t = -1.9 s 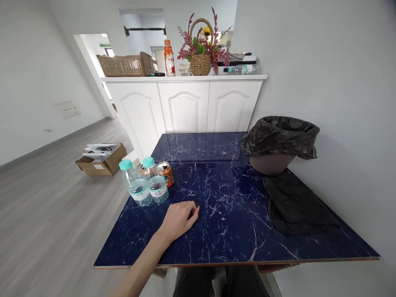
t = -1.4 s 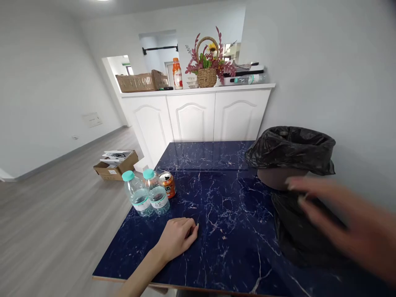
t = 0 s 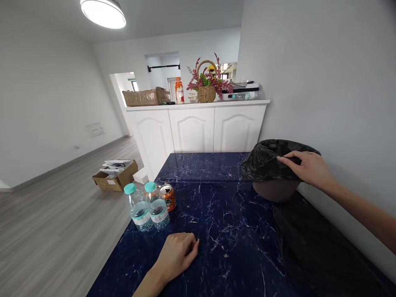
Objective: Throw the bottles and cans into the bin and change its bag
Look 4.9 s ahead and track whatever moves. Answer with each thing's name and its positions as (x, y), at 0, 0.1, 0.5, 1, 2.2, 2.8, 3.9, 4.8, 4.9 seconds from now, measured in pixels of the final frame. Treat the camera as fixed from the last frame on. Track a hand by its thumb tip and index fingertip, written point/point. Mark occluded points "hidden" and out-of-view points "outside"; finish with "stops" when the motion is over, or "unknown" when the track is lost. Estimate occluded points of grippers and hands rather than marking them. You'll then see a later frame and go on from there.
mauve plastic bin: (277, 184) (271, 185) (239, 199) (221, 214) (226, 225) stops
used black bin bag: (274, 162) (269, 163) (234, 175) (219, 201) (223, 202) stops
clear bottle with teal cap: (157, 207) (157, 207) (157, 207) (157, 207) (159, 209) (216, 152) (217, 189) hidden hidden
clear bottle with teal cap: (139, 209) (139, 209) (139, 209) (139, 209) (139, 209) (139, 209) (139, 209) (127, 162) (125, 152)
left hand: (197, 241)/(191, 251) (197, 241)/(191, 252) (197, 242)/(191, 252) (194, 243)/(189, 255) (163, 200)/(165, 189) (207, 142)/(195, 120) (157, 181)/(155, 175) unknown
right hand: (279, 155)/(284, 161) (273, 158)/(278, 162) (247, 173)/(250, 177) (246, 203)/(243, 202) (298, 197)/(287, 199) (269, 178)/(262, 170) (272, 199)/(265, 203) (273, 205)/(268, 209) (273, 205)/(269, 209)

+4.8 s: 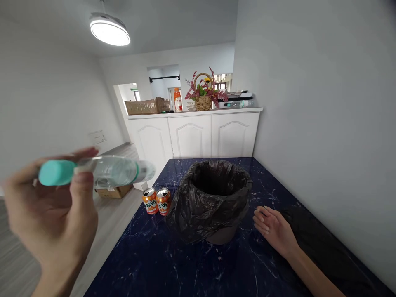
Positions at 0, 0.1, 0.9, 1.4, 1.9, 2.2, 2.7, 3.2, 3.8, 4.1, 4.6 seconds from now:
clear bottle with teal cap: (128, 164) (125, 155) (216, 192) stops
orange soda can: (163, 201) (163, 201) (163, 201) (163, 201) (168, 190) (193, 153) (230, 189) stops
orange soda can: (150, 201) (150, 201) (150, 201) (150, 201) (150, 201) (150, 201) (150, 201) (150, 201) (158, 203) (161, 179) (251, 169)

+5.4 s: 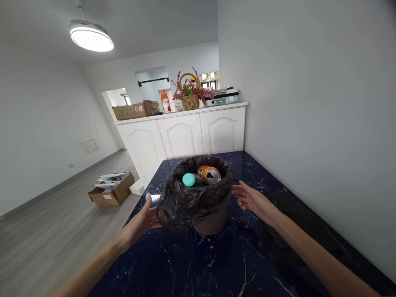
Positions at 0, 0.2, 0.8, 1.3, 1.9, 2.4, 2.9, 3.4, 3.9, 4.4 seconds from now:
used black bin bag: (195, 196) (196, 196) (196, 204) (193, 181) (203, 169) (200, 192) (206, 201) (211, 200) (212, 192) (203, 186)
left hand: (153, 194)/(170, 214) (164, 188)/(184, 193) (158, 181)/(162, 183) (147, 164)/(145, 170) (112, 155)/(113, 160) (133, 165)/(118, 180) (224, 177)/(211, 147) (241, 160)/(222, 176) (232, 154)/(215, 164) (187, 121)/(199, 133)
right hand: (239, 181)/(232, 188) (233, 159)/(229, 170) (229, 176)/(231, 180) (250, 156)/(253, 167) (310, 149)/(303, 153) (285, 148)/(293, 161) (217, 130)/(223, 141) (217, 137)/(215, 146) (211, 165)/(210, 171) (226, 137)/(225, 145)

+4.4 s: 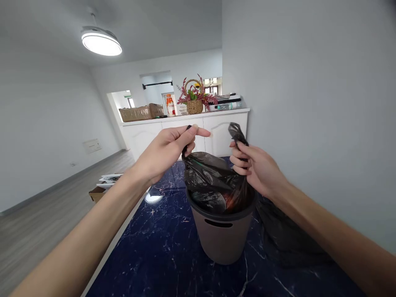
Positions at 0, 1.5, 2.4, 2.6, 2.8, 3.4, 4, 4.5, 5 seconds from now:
used black bin bag: (215, 183) (216, 187) (214, 186) (216, 186) (216, 185) (217, 189) (225, 194) (222, 192) (220, 193)
left hand: (202, 127)/(210, 138) (210, 167)/(201, 143) (208, 165)/(198, 169) (217, 163)/(200, 173) (217, 159)/(213, 168) (204, 145)/(201, 165) (213, 168)/(215, 182) (219, 178)/(223, 188) (217, 173)/(213, 179)
right hand: (234, 142)/(232, 149) (202, 145)/(218, 163) (199, 147)/(207, 164) (205, 146)/(225, 166) (210, 142)/(223, 161) (219, 149)/(225, 166) (206, 172)/(209, 176) (220, 160)/(217, 181) (229, 171)/(233, 172)

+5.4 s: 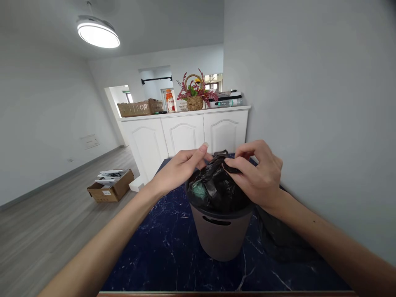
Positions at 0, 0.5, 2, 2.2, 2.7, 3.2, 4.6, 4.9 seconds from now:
used black bin bag: (217, 186) (217, 188) (219, 188) (214, 187) (212, 186) (212, 191) (279, 158) (269, 167)
left hand: (211, 145)/(211, 171) (221, 154)/(220, 160) (219, 159)/(224, 164) (212, 158)/(214, 164) (211, 161)/(213, 165) (168, 162)/(179, 166) (172, 209)/(173, 216) (173, 209)/(173, 217)
right hand: (234, 158)/(231, 169) (223, 170)/(224, 179) (224, 175)/(229, 174) (232, 184)/(233, 178) (230, 193)/(227, 182) (221, 184)/(221, 187) (279, 127)/(282, 132) (275, 143)/(276, 142)

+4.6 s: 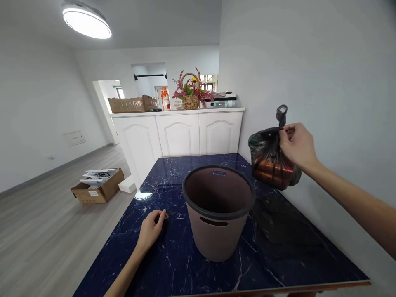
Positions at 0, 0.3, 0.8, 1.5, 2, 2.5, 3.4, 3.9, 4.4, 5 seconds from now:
used black bin bag: (273, 159) (263, 167) (262, 171) (261, 175) stops
fresh black bin bag: (286, 229) (286, 229) (286, 229) (286, 229) (286, 210) (287, 214) hidden hidden hidden hidden
left hand: (167, 210)/(167, 218) (168, 211)/(167, 219) (168, 210)/(167, 219) (169, 210)/(168, 219) (169, 211)/(168, 219) (199, 250)/(199, 259) (233, 277)/(228, 248) (259, 285)/(247, 263) unknown
right hand: (275, 129)/(277, 134) (269, 144)/(270, 144) unknown

